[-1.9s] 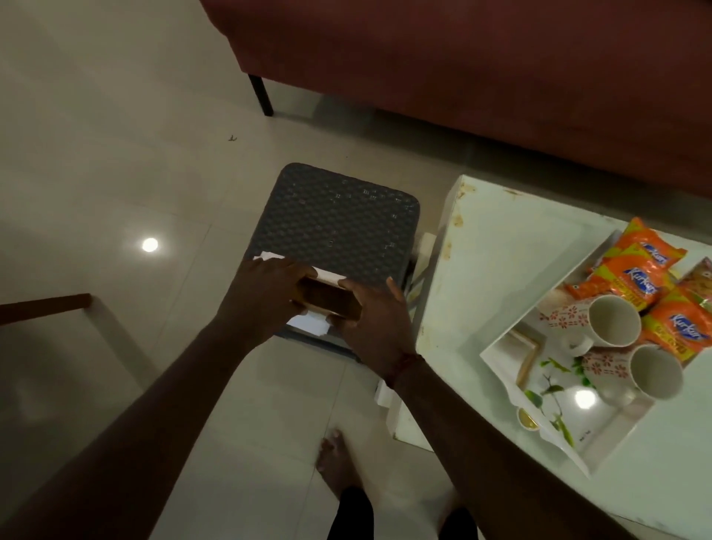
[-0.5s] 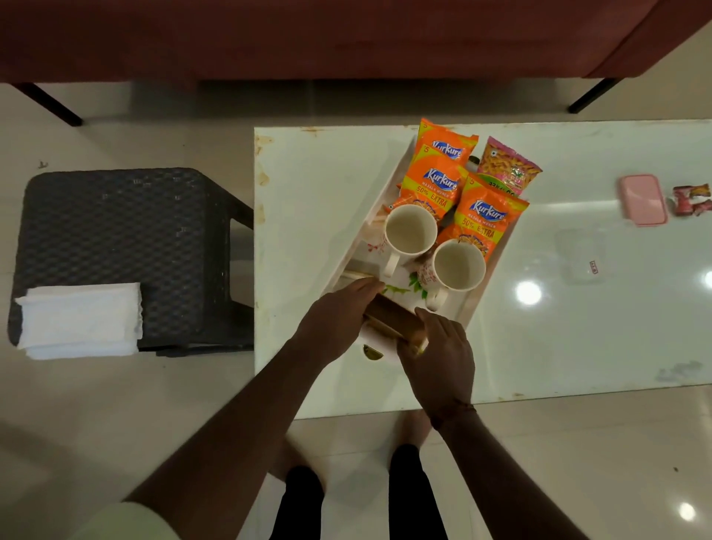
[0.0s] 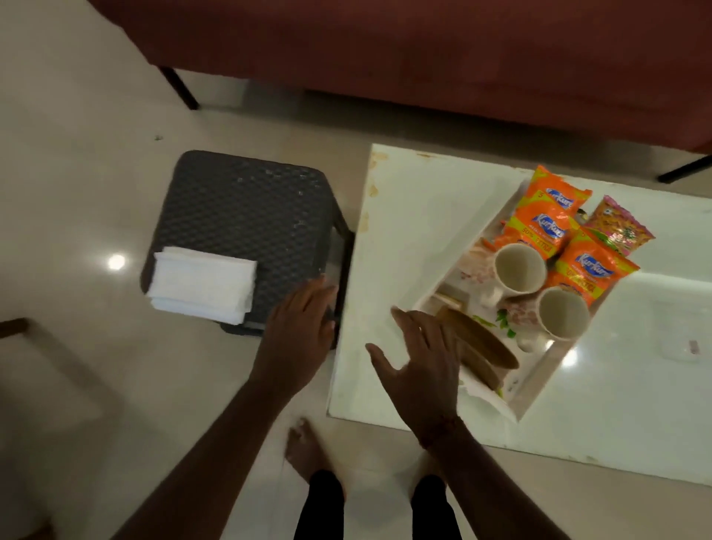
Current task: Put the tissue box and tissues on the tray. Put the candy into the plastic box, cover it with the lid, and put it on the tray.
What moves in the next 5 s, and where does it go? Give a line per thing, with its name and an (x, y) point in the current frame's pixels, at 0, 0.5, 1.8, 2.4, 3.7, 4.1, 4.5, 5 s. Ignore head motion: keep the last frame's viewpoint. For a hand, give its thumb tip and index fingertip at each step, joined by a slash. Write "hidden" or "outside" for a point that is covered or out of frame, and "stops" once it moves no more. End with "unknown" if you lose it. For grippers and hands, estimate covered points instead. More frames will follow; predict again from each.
wooden tissue holder: (476, 349) (476, 349) (476, 349) (476, 349) (476, 349) (476, 349) (476, 349) (471, 328)
stack of white tissues: (202, 284) (202, 283) (491, 358) (487, 345) (478, 355) (478, 355) (478, 355) (470, 339)
left hand: (333, 323)/(333, 287) (198, 329)/(186, 278) (454, 344)/(476, 324) (452, 316)/(474, 308) (461, 382)/(443, 375) (438, 385)/(426, 380) (441, 381)/(432, 376) (434, 355)/(434, 351)
right hand: (374, 344)/(399, 312) (222, 328)/(224, 277) (513, 389)/(524, 363) (508, 369)/(516, 354) (702, 186)/(689, 188) (602, 197)/(593, 208) (582, 214)/(582, 225) (597, 220)/(586, 229)

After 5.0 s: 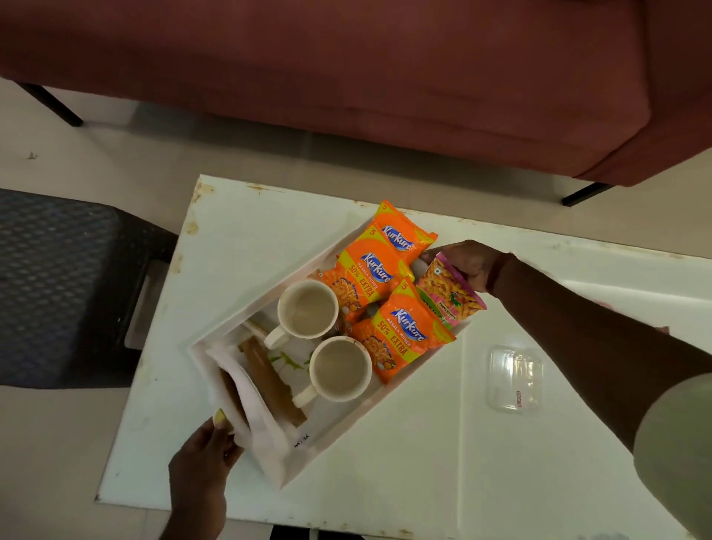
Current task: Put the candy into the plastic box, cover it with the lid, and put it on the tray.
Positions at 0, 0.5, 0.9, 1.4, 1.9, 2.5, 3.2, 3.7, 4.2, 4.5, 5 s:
wooden tissue holder: (260, 390) (278, 324) (295, 313) (288, 319) (288, 321) (293, 310) stops
stack of white tissues: (251, 405) (251, 326) (270, 307) (263, 312) (263, 314) (263, 316) (263, 316) hidden hidden hidden hidden
white serving tray: (327, 343) (364, 325) (375, 329) (364, 336) (361, 337) (359, 337) (350, 333) stops
bunch of wrapped candies: (650, 341) (650, 341) (650, 341) (650, 341) (650, 341) (650, 341) (650, 341) (650, 341) (650, 341) (637, 332) (656, 354)
clear plastic box: (515, 380) (515, 380) (515, 380) (515, 380) (515, 380) (515, 380) (515, 380) (515, 380) (515, 380) (515, 380) (533, 388)
left hand: (222, 422)/(229, 416) (228, 326)/(234, 322) (250, 306)/(254, 313) (243, 312)/(249, 316) (242, 312)/(249, 320) (240, 311)/(246, 310) (465, 412)/(467, 393) (583, 416)/(555, 371) (592, 404)/(540, 349) (583, 409)/(528, 356) (599, 422)/(549, 367)
right hand: (419, 258)/(420, 266) (491, 292)/(476, 296) (502, 333)/(488, 331) (490, 341)/(481, 343) (483, 341)/(476, 346) (483, 348)/(479, 353) (604, 402)/(605, 388) (668, 397)/(693, 372) (625, 346)/(641, 308) (639, 341)/(630, 324) (656, 362)/(651, 359)

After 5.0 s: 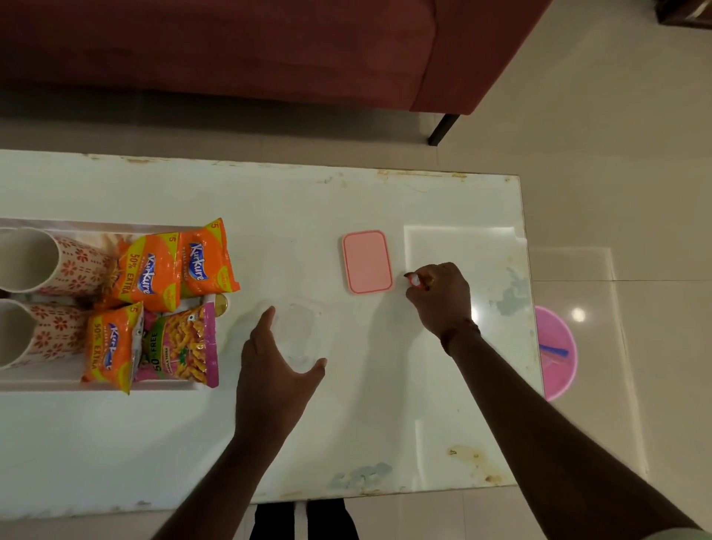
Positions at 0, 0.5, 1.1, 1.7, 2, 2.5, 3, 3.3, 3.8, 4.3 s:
bunch of wrapped candies: (416, 279) (318, 348) (301, 343) (294, 323) (296, 317) (295, 316) (295, 316) hidden hidden hidden
clear plastic box: (296, 333) (311, 340) (304, 336) (295, 320) (297, 315) (295, 314) (302, 317) (302, 325) (304, 323) (305, 318)
pink plastic lid: (367, 262) (367, 262) (367, 262) (365, 257) (364, 257) (373, 253) (338, 292) (308, 311) (304, 320) (305, 314)
left hand: (331, 358)/(275, 308) (347, 357)/(298, 305) (340, 360)/(289, 302) (323, 339)/(269, 300) (328, 330)/(273, 298) (293, 324)/(264, 305) (272, 326)/(271, 318) (259, 318)/(263, 310) (267, 323)/(266, 315) (268, 314)/(267, 304)
right hand: (415, 287)/(410, 285) (324, 350)/(311, 347) (309, 349)/(293, 333) (337, 275)/(370, 241) (339, 272)/(363, 242) (380, 269)/(378, 250) (351, 296)/(361, 278) (320, 316)/(329, 307) (318, 321)/(324, 315) (321, 315)/(323, 310)

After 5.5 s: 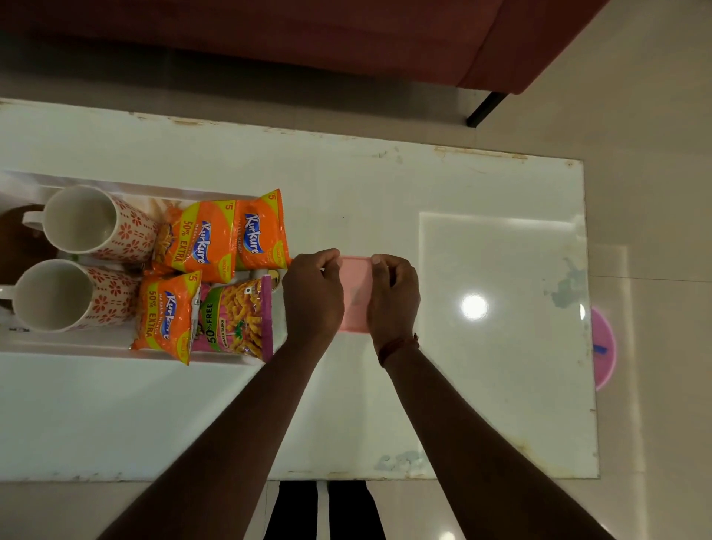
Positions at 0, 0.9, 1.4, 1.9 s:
left hand: (330, 256)/(329, 247) (329, 317)/(328, 314) (326, 314)/(324, 313) (262, 447)/(268, 437)
right hand: (380, 262)/(372, 260) (379, 311)/(377, 309) (376, 307)/(374, 313) (366, 302)/(368, 313)

